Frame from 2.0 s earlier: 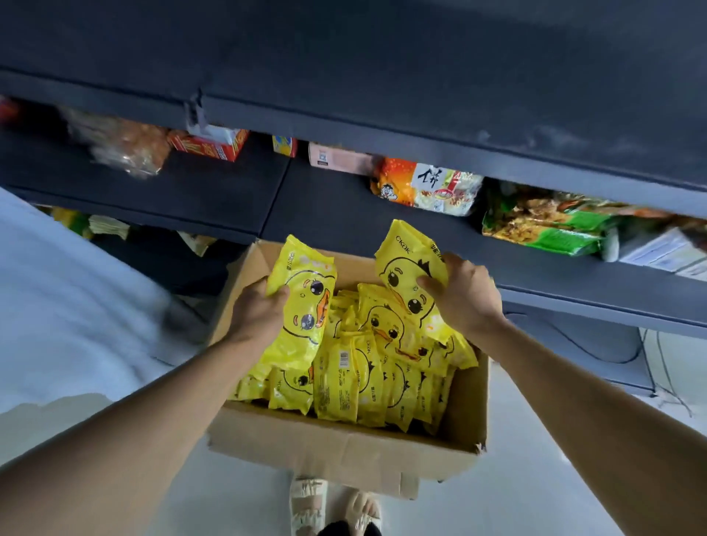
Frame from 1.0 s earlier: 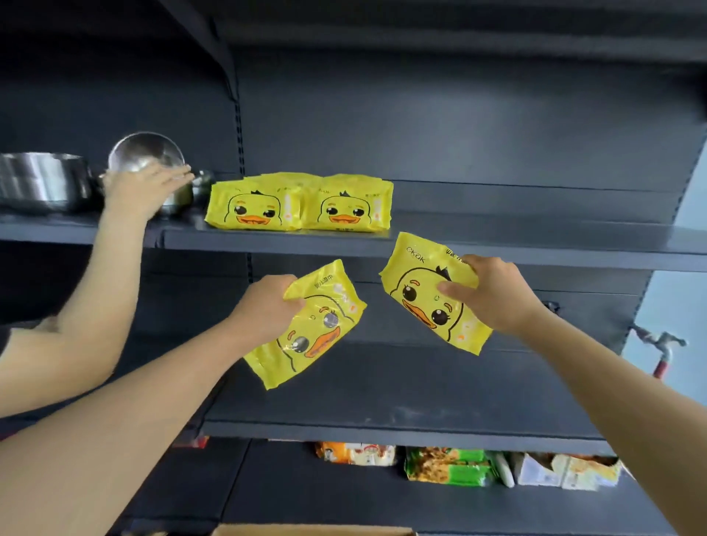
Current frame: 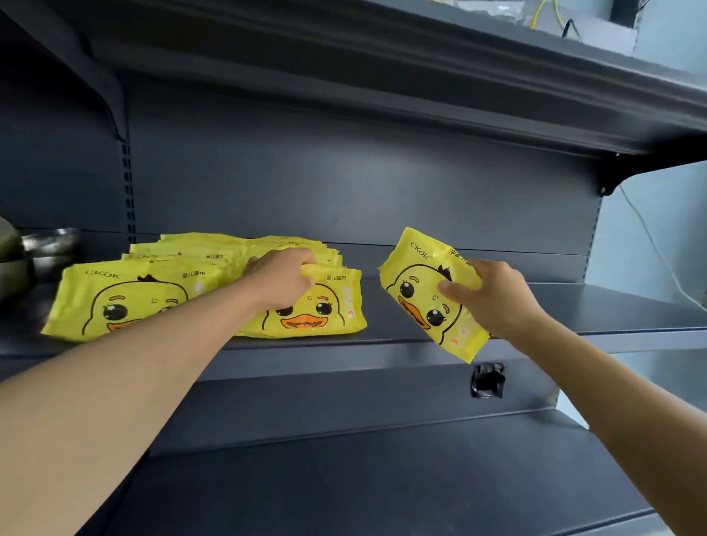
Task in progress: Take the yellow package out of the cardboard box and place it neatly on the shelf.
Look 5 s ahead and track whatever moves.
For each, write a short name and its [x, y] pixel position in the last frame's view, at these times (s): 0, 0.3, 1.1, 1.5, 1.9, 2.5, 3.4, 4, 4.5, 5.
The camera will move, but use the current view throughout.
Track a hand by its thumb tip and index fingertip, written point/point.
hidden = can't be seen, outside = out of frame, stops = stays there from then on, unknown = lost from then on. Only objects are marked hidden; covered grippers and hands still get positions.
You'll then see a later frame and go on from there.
yellow duck wipes pack: [433, 294] [426, 271] [362, 263] [365, 261] [372, 265] stops
left hand: [309, 273]/[314, 258] [314, 263]/[318, 256] [324, 232]/[324, 234] [330, 229]/[331, 230] [349, 233]/[348, 230] [298, 507]/[297, 490] outside outside outside outside
right hand: [440, 279]/[446, 281] [431, 257]/[435, 259] [363, 258]/[364, 250] [382, 256]/[384, 231] [396, 265]/[403, 241] [382, 515]/[389, 467] outside outside outside outside

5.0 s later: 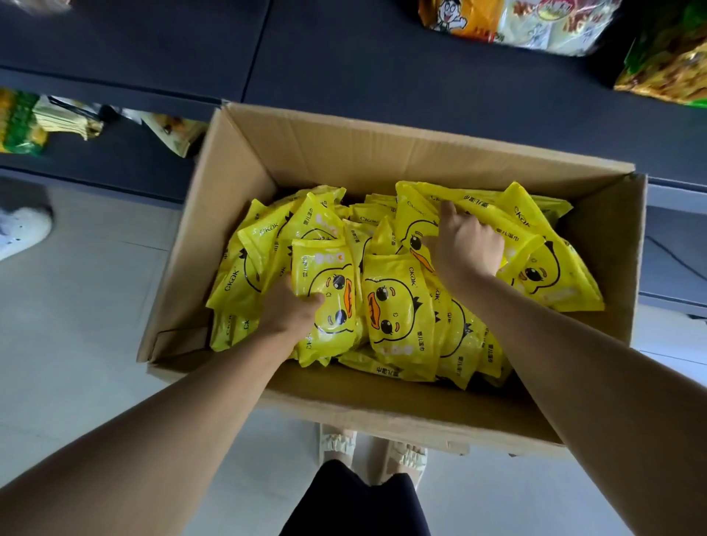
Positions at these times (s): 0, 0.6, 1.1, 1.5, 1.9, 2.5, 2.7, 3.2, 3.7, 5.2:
yellow duck wipes pack: [447, 234] outside hidden hidden hidden hidden hidden hidden hidden hidden
yellow duck wipes pack: [326, 301] [377, 163] hidden hidden hidden hidden hidden hidden hidden hidden
left hand: [322, 287]/[308, 285] [347, 104]/[353, 124] unknown
right hand: [430, 230]/[446, 215] outside unknown

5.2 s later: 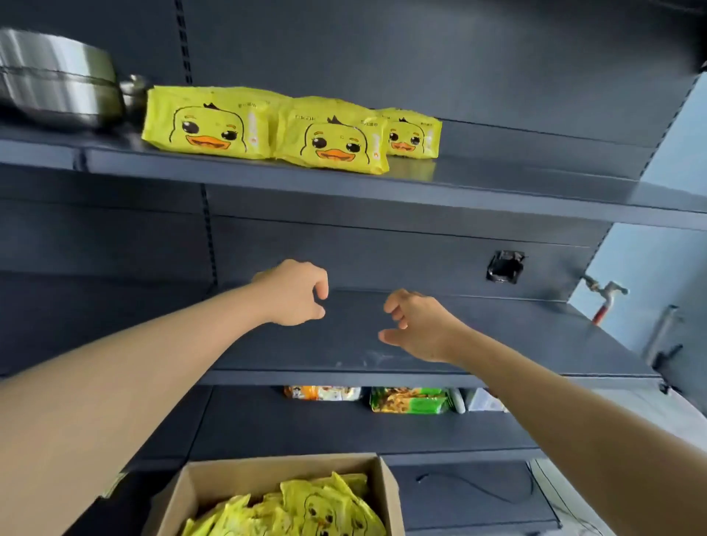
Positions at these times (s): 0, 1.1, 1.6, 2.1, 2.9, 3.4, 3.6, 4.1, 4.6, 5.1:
yellow duck wipes pack: [317, 508] [317, 508] [317, 508] [313, 514] [342, 447] [390, 325] [414, 278] [460, 167] [439, 117] [419, 128]
yellow duck wipes pack: hidden outside outside outside [275, 495] [283, 355] [286, 297] [322, 159] [342, 61] [369, 56]
left hand: [324, 308]/[327, 299] outside outside outside [270, 478]/[271, 471] [279, 318]/[276, 333] [283, 259]/[285, 274] [314, 116]/[305, 134] [327, 26]/[326, 42] [355, 24]/[357, 38]
right hand: [375, 331]/[384, 307] [328, 508]/[322, 478] [317, 498]/[320, 482] [315, 507]/[325, 494] [347, 429]/[358, 426] [397, 303]/[409, 309] [421, 255]/[434, 263] [468, 144]/[483, 155] [431, 106]/[444, 107] [407, 129]/[410, 120]

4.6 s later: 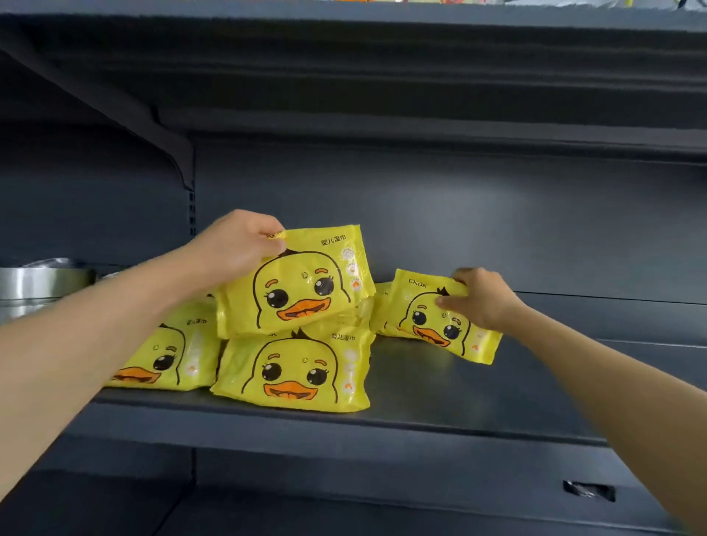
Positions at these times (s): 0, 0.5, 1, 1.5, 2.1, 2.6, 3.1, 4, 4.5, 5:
yellow duck wipes pack: [441, 316] [424, 316] [432, 330] hidden hidden hidden hidden hidden hidden hidden
yellow duck wipes pack: [296, 282] [342, 261] [429, 291] [420, 327] [415, 333] stops
left hand: [287, 242]/[287, 256] [331, 228]/[334, 240] [423, 265]/[424, 273] [407, 292]/[417, 289] [368, 309]/[372, 299] outside outside outside outside outside
right hand: [433, 297]/[448, 297] [412, 311]/[416, 300] [481, 287]/[483, 278] [485, 304]/[489, 288] [444, 344]/[452, 318] outside outside outside outside outside

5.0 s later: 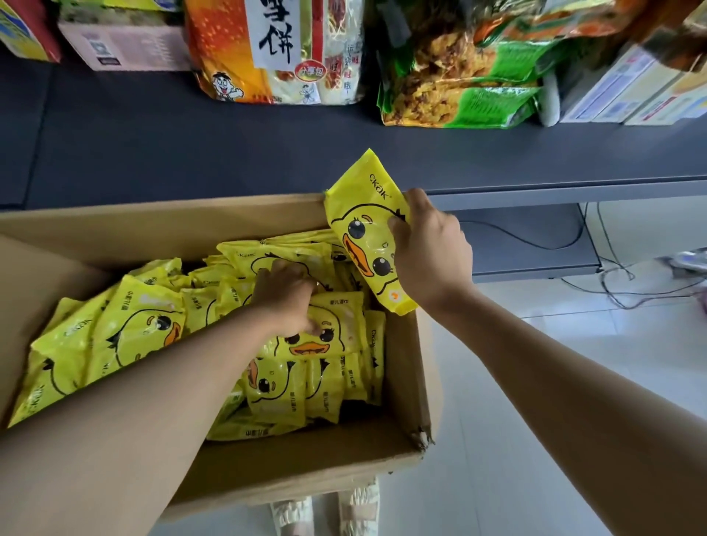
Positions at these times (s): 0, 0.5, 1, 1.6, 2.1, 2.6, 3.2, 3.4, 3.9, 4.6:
yellow duck wipes pack: [315, 328] [302, 318] [75, 186] hidden hidden hidden hidden hidden hidden hidden
left hand: [323, 327]/[310, 287] [300, 309]/[290, 292] outside/[65, 38] unknown

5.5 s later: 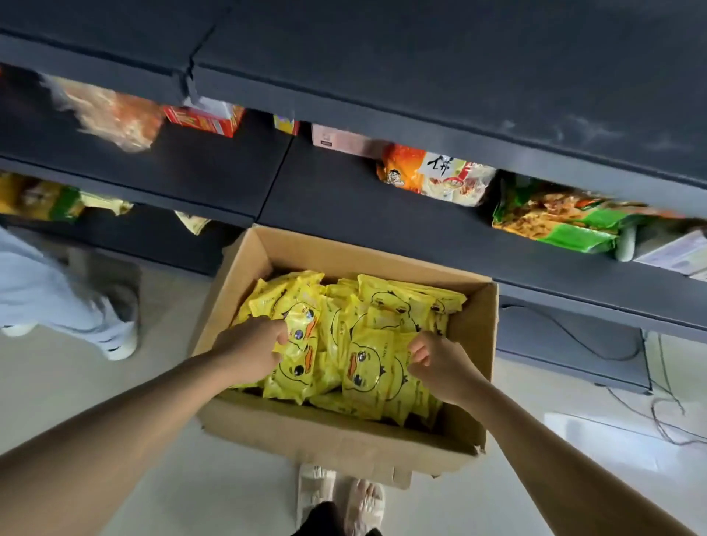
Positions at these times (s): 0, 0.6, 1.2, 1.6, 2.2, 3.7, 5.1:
yellow duck wipes pack: [367, 370] [365, 367] [379, 345] [466, 280] hidden hidden hidden
yellow duck wipes pack: [297, 320] [299, 316] [303, 318] [337, 232] hidden hidden hidden
left hand: [282, 354]/[287, 342] [293, 319]/[275, 302] [301, 308]/[291, 287] [327, 187]/[316, 195] unknown
right hand: [409, 364]/[407, 348] [374, 372]/[381, 370] [390, 333]/[408, 320] [485, 249]/[491, 252] unknown

